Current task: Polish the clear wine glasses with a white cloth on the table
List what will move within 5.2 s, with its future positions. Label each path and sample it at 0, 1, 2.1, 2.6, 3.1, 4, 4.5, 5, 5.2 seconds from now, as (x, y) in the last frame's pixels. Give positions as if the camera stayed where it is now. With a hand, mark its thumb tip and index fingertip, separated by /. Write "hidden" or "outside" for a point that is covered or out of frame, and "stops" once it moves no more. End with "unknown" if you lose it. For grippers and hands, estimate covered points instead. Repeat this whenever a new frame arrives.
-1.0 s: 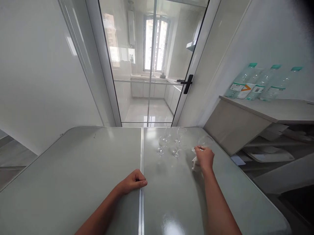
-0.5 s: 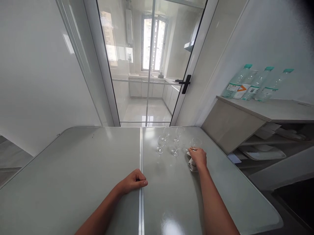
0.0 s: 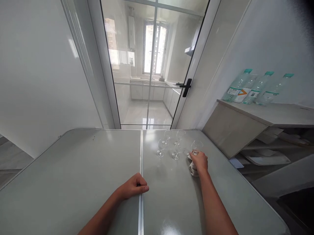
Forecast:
white cloth: (193, 167) (159, 201) (138, 164) (117, 159) (143, 159) hidden hidden hidden (231, 190)
clear wine glass: (160, 148) (160, 148) (124, 153) (102, 151) (100, 148) stops
clear wine glass: (176, 150) (176, 150) (176, 150) (176, 150) (176, 150) (125, 150) (97, 170) (92, 166) (92, 166)
right hand: (191, 152)/(193, 152) (146, 207)/(149, 205) (124, 147)/(126, 148) (98, 147)/(101, 147) (132, 140)/(132, 135) (126, 155)/(127, 155) (92, 168)/(95, 170) (149, 159)/(151, 150) (209, 158)/(215, 152)

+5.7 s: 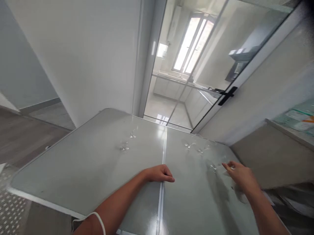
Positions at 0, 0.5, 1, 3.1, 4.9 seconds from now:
white cloth: (238, 191) (178, 154) (155, 140) (171, 157) (163, 162)
clear wine glass: (220, 164) (168, 135) (146, 129) (146, 126) (146, 126)
right hand: (224, 163)/(226, 168) (168, 134)/(171, 137) (145, 126)/(148, 127) (163, 139)/(167, 130) (158, 146)/(159, 138)

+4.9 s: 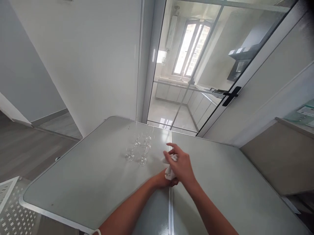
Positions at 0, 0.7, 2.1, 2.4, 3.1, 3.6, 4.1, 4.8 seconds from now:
white cloth: (171, 170) (181, 165) (183, 177) (183, 173) (189, 173) (190, 171) (190, 171) (186, 173)
clear wine glass: (143, 155) (143, 155) (143, 155) (143, 155) (143, 155) (144, 154) (178, 165) (181, 169)
right hand: (165, 153)/(165, 144) (191, 162)/(187, 160) (193, 184)/(187, 181) (188, 167)/(185, 165) (185, 169)/(183, 167) (187, 175)/(186, 171) (190, 177)/(189, 175) (191, 179)/(190, 179)

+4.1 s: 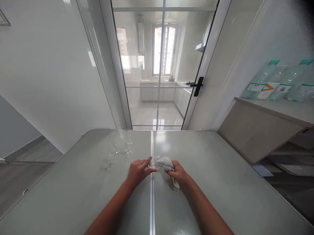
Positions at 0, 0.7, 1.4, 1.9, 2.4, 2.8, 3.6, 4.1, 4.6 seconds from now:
white cloth: (167, 166) (164, 170) (166, 166) (171, 155) (161, 159) (163, 161) (163, 159) (168, 158) (162, 163)
left hand: (155, 169)/(153, 157) (155, 172)/(155, 161) (157, 171)/(154, 160) (158, 171)/(154, 160) (156, 170)/(153, 159) (158, 174)/(155, 161) (158, 173)/(154, 160) (156, 171)/(152, 158) (159, 178)/(156, 163)
right hand: (167, 172)/(166, 171) (168, 174)/(167, 174) (168, 170)/(163, 170) (170, 155)/(173, 163) (162, 162)/(159, 166) (163, 167)/(159, 168) (161, 165)/(156, 163) (168, 160)/(165, 163) (165, 159)/(157, 159)

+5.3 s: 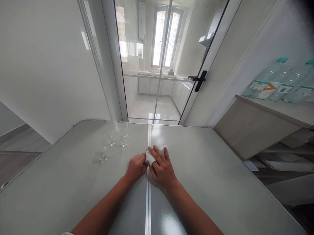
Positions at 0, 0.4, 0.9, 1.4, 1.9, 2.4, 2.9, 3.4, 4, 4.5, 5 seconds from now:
white cloth: (153, 156) (167, 163) (148, 167) (152, 167) (154, 176) (149, 175) (150, 164) (160, 158) (155, 162) (155, 167) (158, 164)
clear wine glass: (154, 160) (159, 166) (150, 153) (151, 153) (149, 157) (148, 157) (143, 154) (143, 154) stops
left hand: (145, 160)/(149, 158) (153, 168)/(156, 160) (149, 158)/(148, 160) (150, 160)/(153, 162) (149, 159)/(150, 147) (145, 162)/(149, 148) (146, 161)/(144, 145) (138, 160)/(139, 143) (141, 166)/(141, 148) stops
right hand: (152, 164)/(147, 158) (163, 151)/(157, 157) (153, 157)/(147, 154) (151, 160)/(152, 159) (151, 164)/(146, 171) (146, 172)/(147, 175) (150, 164)/(151, 166) (158, 153)/(155, 157) (154, 155)/(151, 161) (154, 155)/(155, 169) (153, 157)/(157, 166)

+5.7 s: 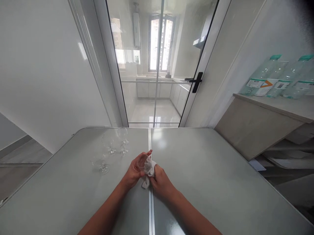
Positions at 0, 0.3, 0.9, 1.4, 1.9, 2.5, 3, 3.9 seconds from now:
white cloth: (149, 171) (150, 174) (158, 169) (154, 176) (178, 157) (180, 155) (168, 162) (163, 160)
clear wine glass: (123, 146) (123, 146) (123, 146) (123, 146) (123, 146) (123, 149) (123, 150) (157, 166)
clear wine glass: (142, 163) (142, 163) (139, 164) (146, 169) (176, 149) (177, 145) stops
left hand: (143, 175)/(147, 154) (141, 175)/(146, 155) (135, 166)/(139, 149) (144, 179)/(148, 156) (135, 155)/(133, 157) (130, 154)/(120, 150) (128, 151)/(124, 149) (151, 167)/(155, 161)
right hand: (149, 174)/(146, 172) (148, 175)/(146, 175) (155, 170)/(154, 160) (152, 178)/(153, 179) (176, 153)/(177, 154) (177, 151)/(178, 152) (169, 157)/(169, 160) (164, 167)/(163, 153)

